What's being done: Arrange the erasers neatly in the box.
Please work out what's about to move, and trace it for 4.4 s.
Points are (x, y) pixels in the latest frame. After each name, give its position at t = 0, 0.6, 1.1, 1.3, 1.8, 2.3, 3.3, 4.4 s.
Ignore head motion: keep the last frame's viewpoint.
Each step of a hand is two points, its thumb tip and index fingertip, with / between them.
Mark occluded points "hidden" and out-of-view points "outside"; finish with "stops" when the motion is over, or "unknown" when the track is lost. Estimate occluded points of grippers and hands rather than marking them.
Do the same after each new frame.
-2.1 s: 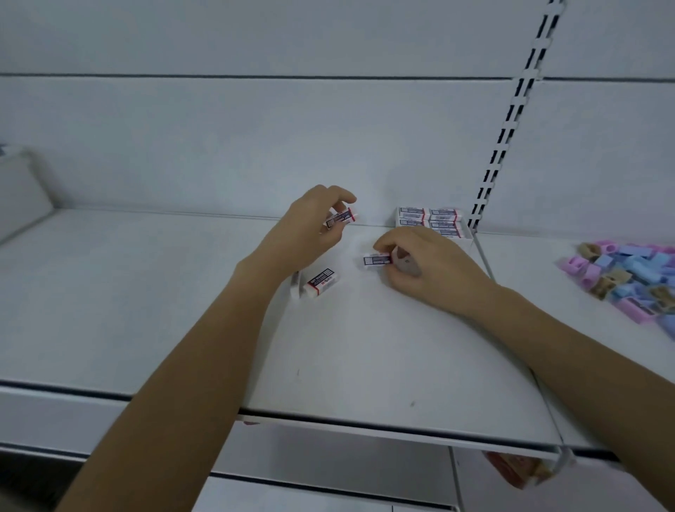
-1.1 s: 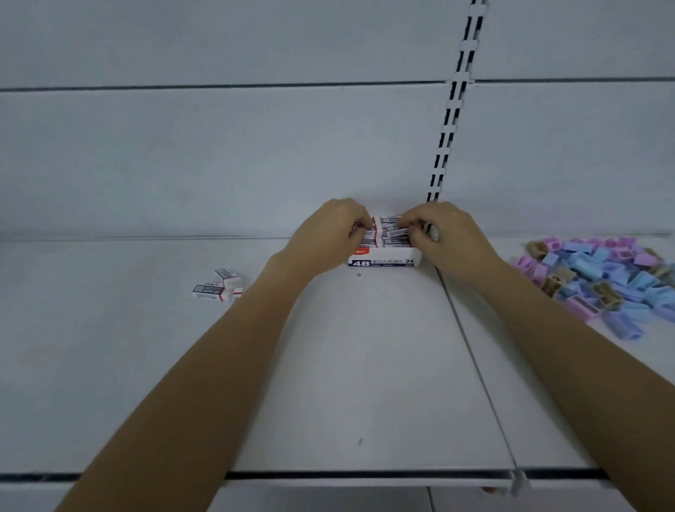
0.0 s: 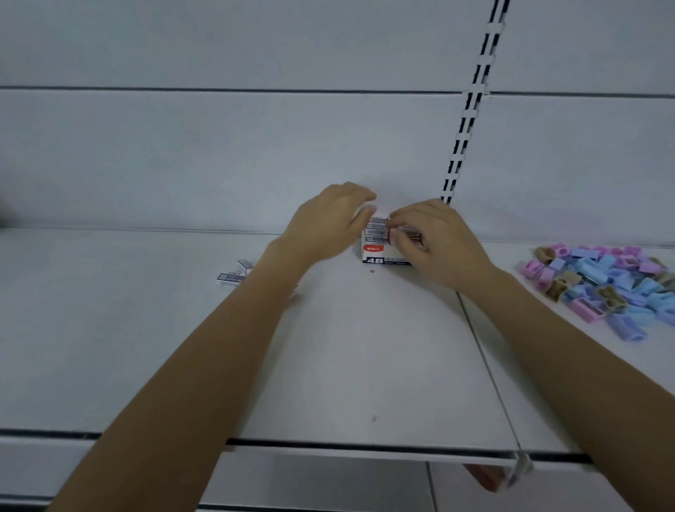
white eraser in printed sleeve: hidden (285, 291) (301, 285) (307, 266) (411, 214) (414, 233) (405, 239) (407, 235)
white eraser in printed sleeve: (247, 265) (247, 265) (272, 269) (271, 269) (347, 217) (382, 238) stops
white eraser in printed sleeve: (231, 279) (231, 279) (231, 279) (231, 279) (231, 279) (231, 279) (231, 279) (252, 282)
white eraser in printed sleeve: (259, 297) (259, 297) (259, 297) (259, 297) (259, 297) hidden hidden (275, 302)
left hand: (371, 203)/(375, 190) (225, 274)/(245, 263) (262, 272)/(264, 268) (260, 271)/(270, 264) (341, 217)/(350, 208) (374, 235)/(383, 232) (389, 238)/(384, 238) (247, 276)/(260, 273)
right hand: (393, 230)/(389, 231) (276, 304)/(270, 290) (294, 294)/(283, 286) (303, 273)/(281, 247) (415, 217)/(408, 209) (426, 234)/(418, 228) (416, 240)/(404, 242) (284, 302)/(276, 296)

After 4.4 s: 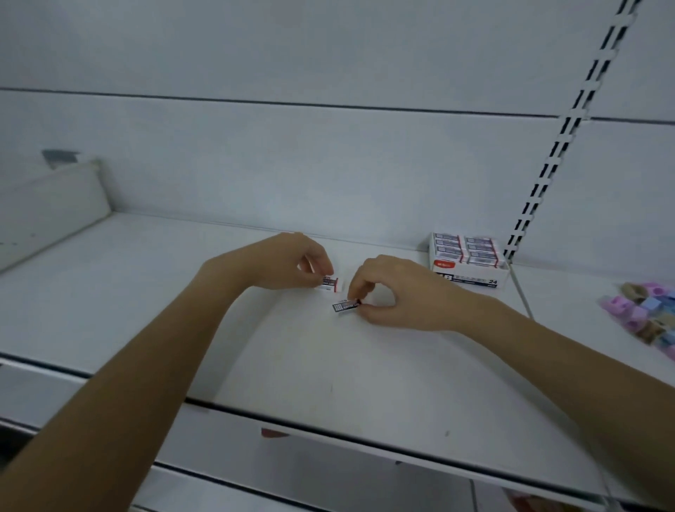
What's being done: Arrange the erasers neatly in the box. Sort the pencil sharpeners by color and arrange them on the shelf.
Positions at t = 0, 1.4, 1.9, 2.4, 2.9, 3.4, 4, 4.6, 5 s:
white eraser in printed sleeve: (328, 283) (448, 257) (450, 258) (450, 258) hidden hidden hidden hidden hidden
white eraser in printed sleeve: (347, 305) (481, 262) (477, 261) (477, 261) hidden hidden hidden hidden hidden
left hand: (320, 277)/(331, 276) (447, 255)/(447, 256) (452, 263)/(446, 260) (455, 262)/(451, 255) (504, 253)/(510, 246) (670, 338)/(667, 319) (673, 312)/outside outside outside
right hand: (355, 306)/(348, 299) (496, 263)/(485, 258) (490, 273)/(479, 263) (499, 273)/(484, 261) (566, 292)/(550, 270) outside outside outside outside

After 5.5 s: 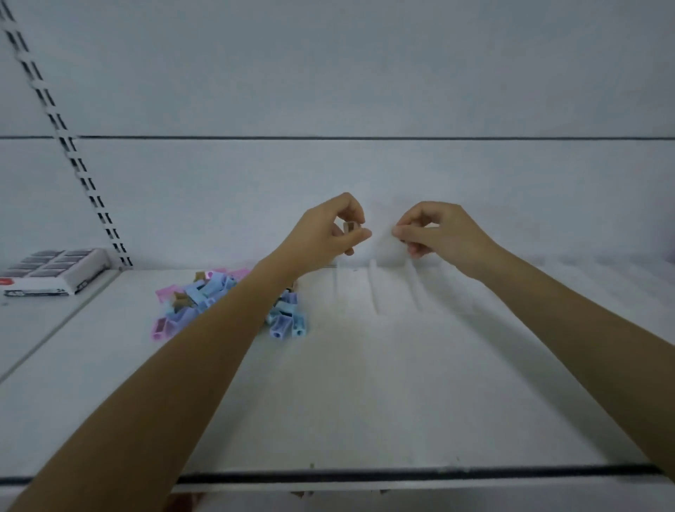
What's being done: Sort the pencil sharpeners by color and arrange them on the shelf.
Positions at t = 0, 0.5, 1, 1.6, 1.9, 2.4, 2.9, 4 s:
brown pencil sharpener: (350, 227) (357, 239) (349, 261) (355, 269) (357, 271) (356, 270) hidden (354, 269)
brown pencil sharpener: (399, 232) (394, 229) (389, 263) (389, 269) (388, 269) (388, 268) hidden (389, 270)
left hand: (371, 230)/(362, 225) (373, 246)/(365, 236) (361, 261)/(351, 260) (359, 259)/(356, 258) (354, 263)/(358, 260) (353, 262)/(357, 259) (284, 236)/(294, 231) (161, 278)/(183, 260)
right hand: (393, 231)/(398, 230) (386, 235)/(393, 229) (387, 268)/(391, 263) (389, 267)/(383, 267) (389, 269)/(381, 269) (394, 261)/(385, 260) (339, 265)/(325, 260) (228, 286)/(211, 278)

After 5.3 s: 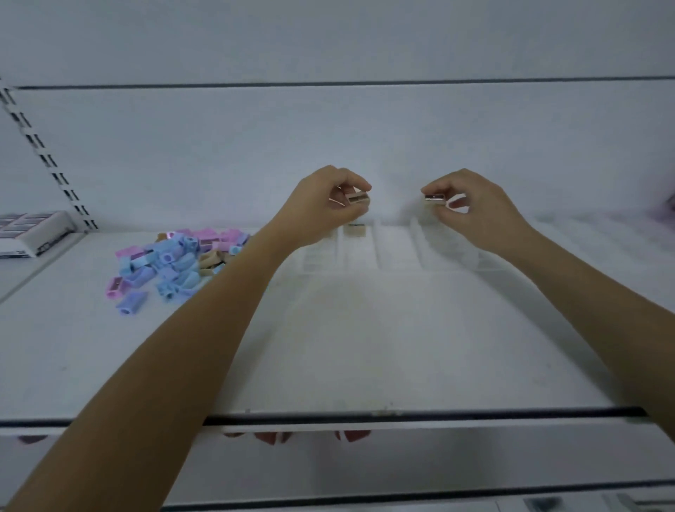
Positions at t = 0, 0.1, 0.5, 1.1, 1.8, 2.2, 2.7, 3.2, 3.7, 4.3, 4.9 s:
brown pencil sharpener: (358, 197) (376, 199) (400, 192) (397, 220) (401, 227) stops
brown pencil sharpener: (435, 200) (442, 198) (446, 213) (428, 232) (430, 230) stops
left hand: (365, 203)/(370, 189) (383, 204)/(383, 192) (417, 191)/(403, 189) (404, 227)/(393, 219) (393, 220)/(399, 220) (394, 224)/(403, 221) (384, 217)/(393, 215) (384, 220)/(394, 221) (334, 175)/(347, 168) (136, 228)/(158, 216) (142, 250)/(166, 237)
right hand: (435, 206)/(422, 193) (440, 205)/(427, 193) (445, 217)/(441, 213) (429, 228)/(429, 228) (439, 222)/(424, 225) (443, 223)/(424, 222) (448, 220)/(431, 222) (452, 226)/(446, 234) (442, 201)/(420, 193) (230, 234)/(222, 220) (174, 249)/(182, 249)

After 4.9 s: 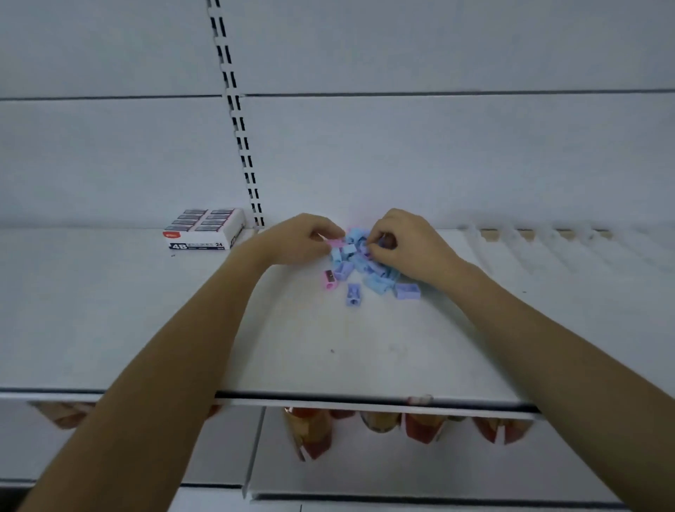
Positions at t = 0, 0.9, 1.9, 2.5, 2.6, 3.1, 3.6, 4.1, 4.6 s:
pink pencil sharpener: (334, 242) (339, 224) (366, 194) (609, 183) (636, 198) (620, 203) (598, 222) (599, 224) (572, 186)
lavender pencil sharpener: (366, 246) (382, 223) (426, 208) outside outside outside (645, 234) stops
left hand: (330, 246)/(343, 235) (344, 233)/(336, 219) (386, 204)/(370, 183) (618, 192)/(621, 178) (653, 203)/(644, 196) (645, 202)/(608, 201) (610, 221)/(589, 219) (611, 223)/(589, 220) (583, 190)/(570, 179)
right hand: (368, 246)/(371, 247) (378, 230)/(376, 216) (419, 215)/(410, 200) outside/(672, 188) outside (670, 200)/outside (645, 229)/(642, 232) (633, 227)/(636, 230) (659, 201)/(642, 201)

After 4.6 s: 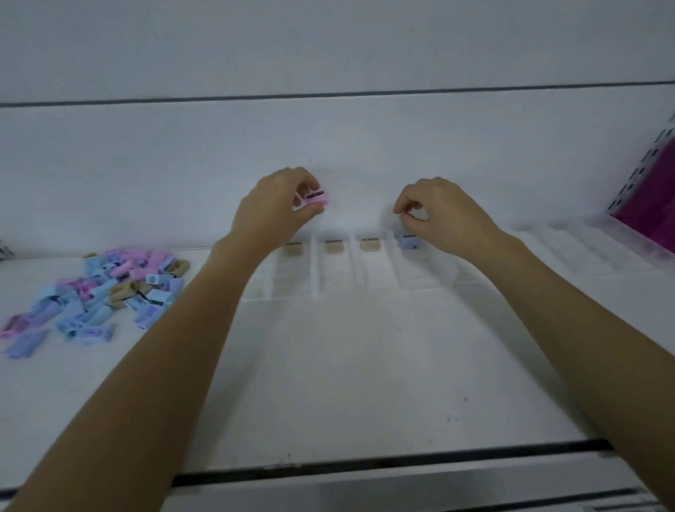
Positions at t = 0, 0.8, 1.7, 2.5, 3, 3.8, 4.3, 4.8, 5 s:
pink pencil sharpener: (315, 197) (260, 262) (253, 261) stops
light blue pencil sharpener: hidden hidden hidden hidden (49, 290) (18, 265) (10, 260) (165, 201) (240, 202)
light blue pencil sharpener: hidden hidden hidden hidden (91, 291) (70, 265) (54, 257) (272, 209) (334, 197)
left hand: (325, 201)/(319, 189) (265, 252)/(255, 249) (242, 228)/(239, 228) (45, 312)/(63, 291) (55, 298)/(53, 277) (31, 276)/(23, 255) (24, 269)/outside (178, 206)/(153, 192) (254, 205)/(240, 201)
right hand: (405, 209)/(396, 208) (295, 260)/(292, 259) (293, 251)/(289, 246) (72, 303)/(89, 273) (83, 295)/(100, 288) (72, 278)/(53, 256) (59, 262)/(44, 248) (249, 221)/(265, 201) (317, 207)/(316, 191)

